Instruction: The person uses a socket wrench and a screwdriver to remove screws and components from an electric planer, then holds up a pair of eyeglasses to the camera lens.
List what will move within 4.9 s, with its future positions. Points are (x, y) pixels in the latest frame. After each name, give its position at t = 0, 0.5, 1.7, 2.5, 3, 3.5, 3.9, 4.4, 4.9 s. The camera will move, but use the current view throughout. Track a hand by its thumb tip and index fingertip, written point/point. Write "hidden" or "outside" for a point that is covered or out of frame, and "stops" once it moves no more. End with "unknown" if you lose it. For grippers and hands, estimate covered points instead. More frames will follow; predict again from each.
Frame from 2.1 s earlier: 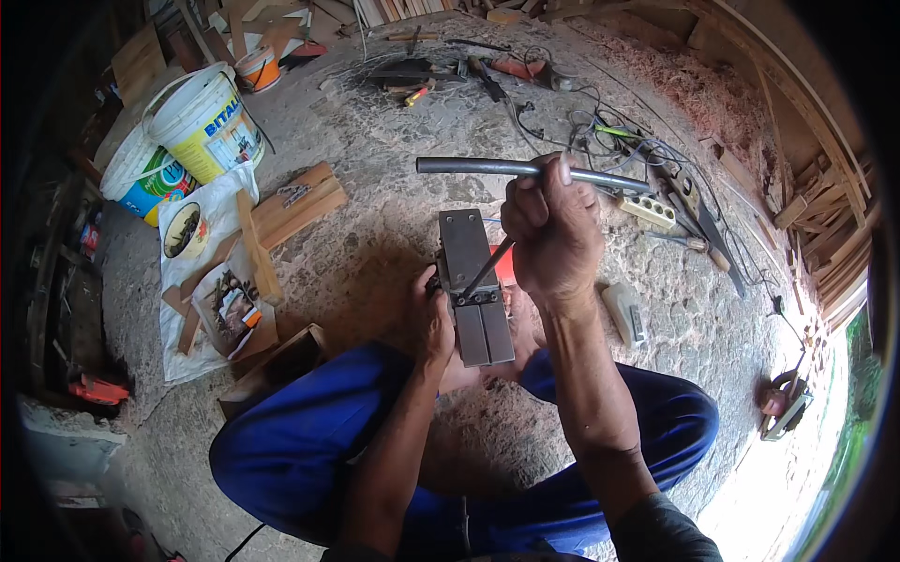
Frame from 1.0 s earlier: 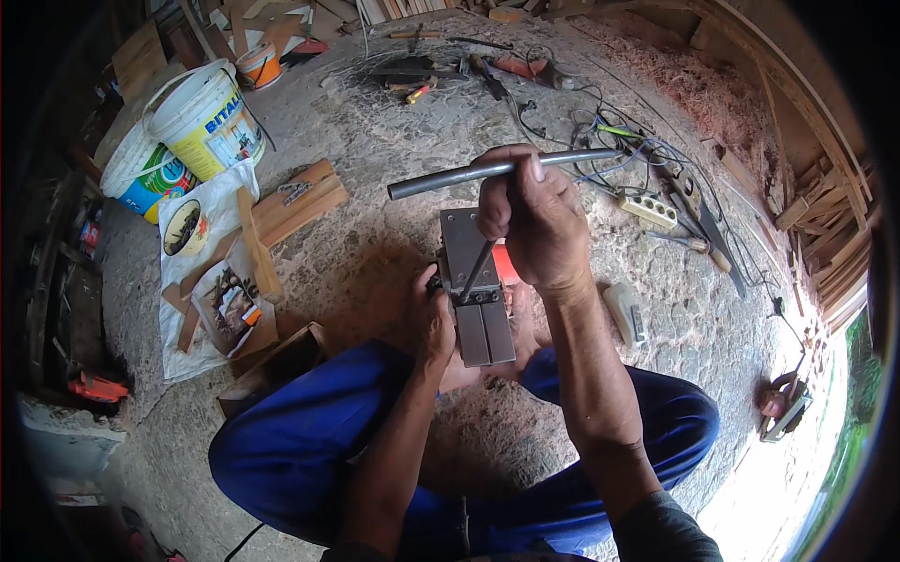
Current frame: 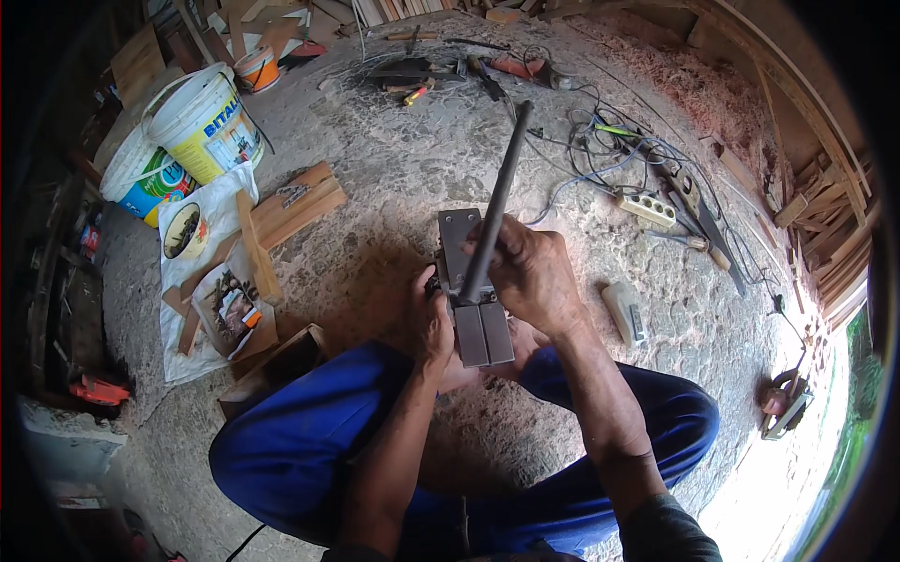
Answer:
T-handle socket wrench: (494, 218) (500, 203) (495, 232) (515, 240) (510, 238) (510, 239) (534, 242) stops
right hand: (472, 253)/(476, 234) (469, 242)/(482, 236) (529, 154)/(493, 138) (572, 153)/(535, 132) (560, 148)/(519, 134) (561, 149)/(521, 134) (594, 156)/(557, 136) (594, 157)/(575, 132) (588, 152)/(565, 128)

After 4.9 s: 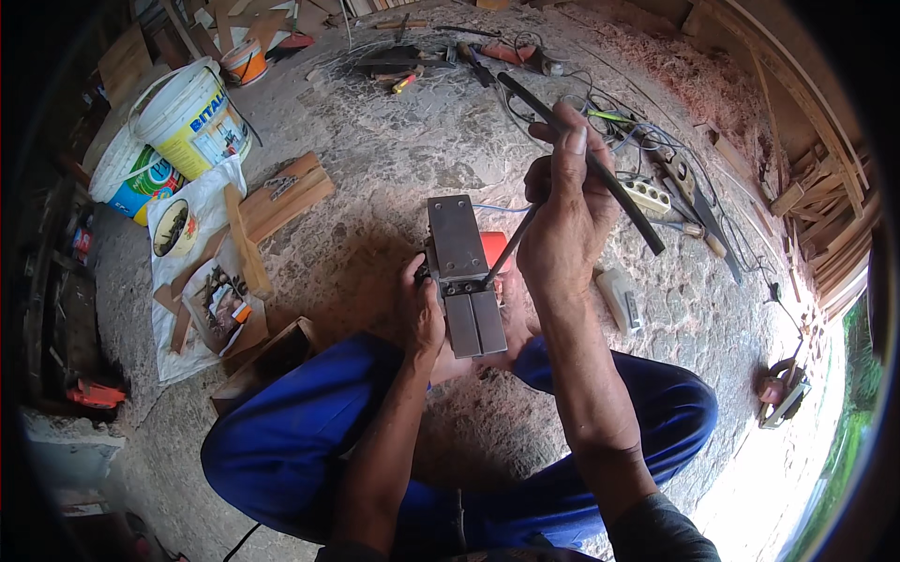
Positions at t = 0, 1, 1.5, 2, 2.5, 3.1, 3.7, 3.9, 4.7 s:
T-handle socket wrench: (529, 221) (563, 225) (556, 234) (538, 239) (533, 240) (529, 239) (525, 238) (541, 238) (547, 270)
right hand: (582, 133)/(557, 108) (512, 214)/(502, 202) (508, 224)/(498, 216) (485, 229)/(474, 219) (481, 233)/(469, 222) (478, 231)/(466, 226) (475, 233)/(461, 224) (488, 217)/(479, 207) (534, 236)/(535, 230)

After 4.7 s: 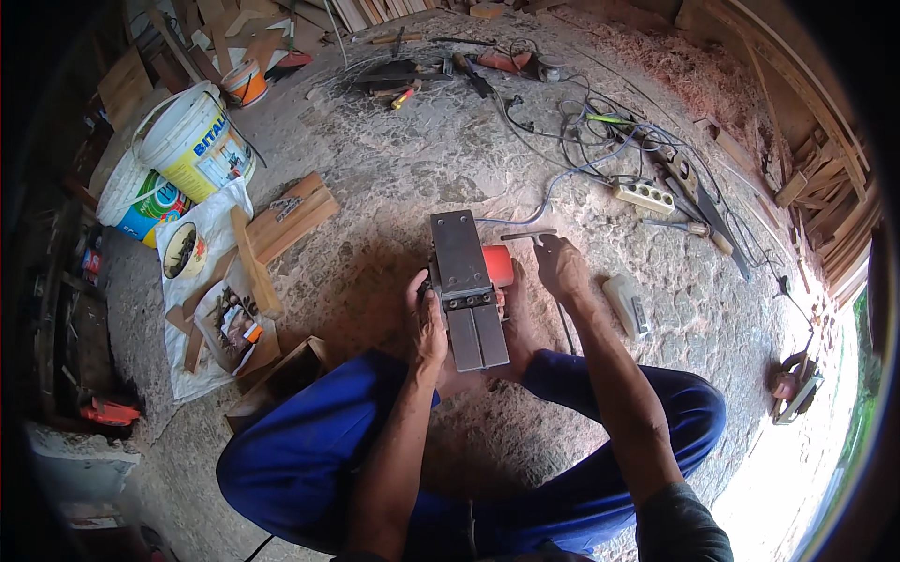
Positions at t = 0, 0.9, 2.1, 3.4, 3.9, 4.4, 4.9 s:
red electric planer: (467, 291) (468, 289) (463, 290) (456, 280) (449, 282) (463, 283) (481, 285)
translucent glasses case: (627, 306) (627, 306) (627, 306) (627, 306) (627, 306) (627, 306) (601, 284)
small slotted metal plate: (640, 316) (640, 316) (640, 316) (640, 316) (636, 276) (621, 272) hidden
left hand: (424, 290)/(424, 274) (430, 291)/(427, 273) (428, 291)/(424, 274) (423, 275)/(421, 258) (421, 276)/(418, 258) (425, 264)/(408, 244) (586, 305)/(575, 266)
right hand: (535, 246)/(536, 241) (478, 302)/(478, 294) (480, 301)/(488, 291) (622, 299)/(629, 293) (639, 275)/(639, 266) (627, 275)/(628, 272) (598, 290)/(600, 282)

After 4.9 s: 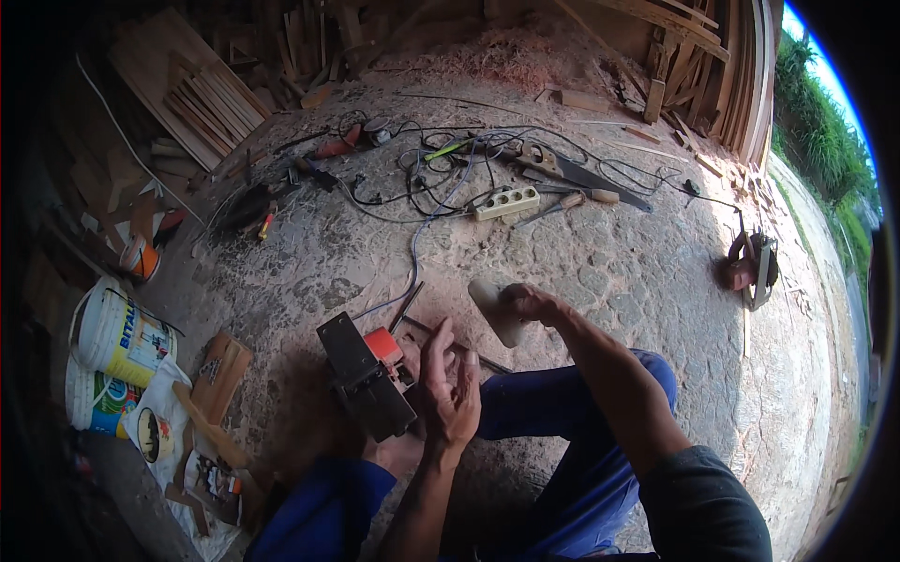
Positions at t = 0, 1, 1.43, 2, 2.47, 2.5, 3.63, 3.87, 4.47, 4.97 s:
translucent glasses case: (496, 311) (484, 318) (485, 318) (475, 318) (476, 323) (475, 323) (490, 353) stops
metal-framed eyeglasses: hidden (488, 314) (491, 318) (489, 325) (489, 319) (488, 319) (445, 317) (428, 321) (369, 308) (345, 332)
pale yellow cleaning cloth: hidden hidden hidden (489, 304) hidden hidden hidden hidden (445, 285) (511, 223)
left hand: (462, 354)/(437, 324) (468, 328)/(469, 322) (469, 333)/(474, 328) (465, 328)/(467, 323) (468, 330)/(469, 328) (468, 331)/(467, 328) (420, 307)/(416, 304) (398, 313)/(395, 307) (338, 319)/(335, 315) (307, 318)/(308, 309)
right hand: (496, 317)/(500, 306) (490, 302)/(494, 289) (494, 310)/(499, 305) (487, 322)/(492, 313) (503, 321)/(508, 319) (501, 325)/(506, 322) (478, 306)/(475, 310) (467, 323)/(458, 314) (466, 282)/(460, 274) (507, 246)/(505, 242)

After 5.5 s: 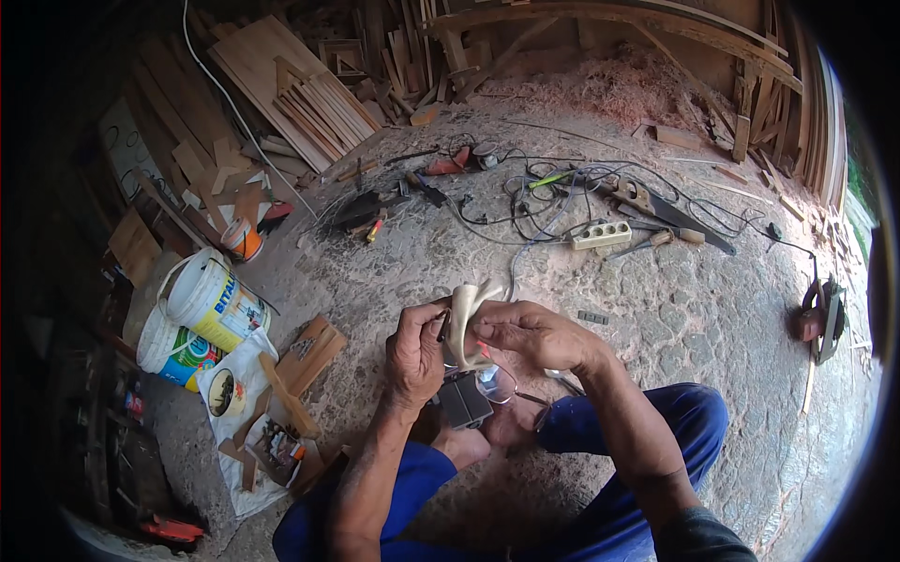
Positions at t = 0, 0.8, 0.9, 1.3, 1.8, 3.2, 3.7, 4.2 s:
metal-framed eyeglasses: (477, 371) (492, 383) (492, 384) (484, 385) (452, 357) (460, 322) (440, 331) (429, 494)
pale yellow cleaning cloth: (465, 320) (467, 357) (467, 354) (472, 361) (480, 369) (564, 341) stops
left hand: (441, 319)/(443, 309) (453, 324)/(457, 310) (453, 326)/(460, 315) (457, 324)/(462, 316) (411, 314)/(412, 308) (426, 297)/(421, 294) (380, 313)/(374, 309) outside/(290, 530)
right hand: (478, 339)/(477, 344) (457, 360)/(462, 368) (453, 364)/(457, 371) (460, 351)/(461, 361) (492, 383)/(476, 374) (567, 343)/(569, 332) (506, 318)/(504, 297) (647, 482)/(647, 430)

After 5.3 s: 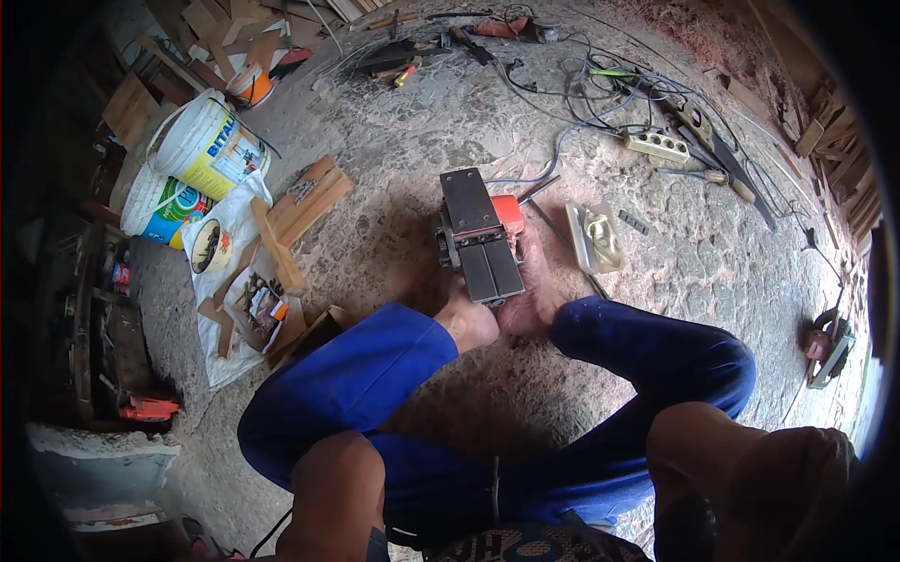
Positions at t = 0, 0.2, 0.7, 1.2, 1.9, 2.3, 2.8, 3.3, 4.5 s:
red electric planer: (480, 236) (480, 236) (480, 236) (478, 218) (422, 516) (476, 332) (475, 327) (465, 326) (474, 302)
right hand: (531, 214)/(476, 235) (524, 213)/(469, 234) (520, 179)/(521, 187) (524, 139)/(510, 143) (544, 131)/(511, 156) (521, 225)/(511, 234) (528, 222)/(521, 224) (528, 243)/(524, 260) (528, 237)/(522, 253)

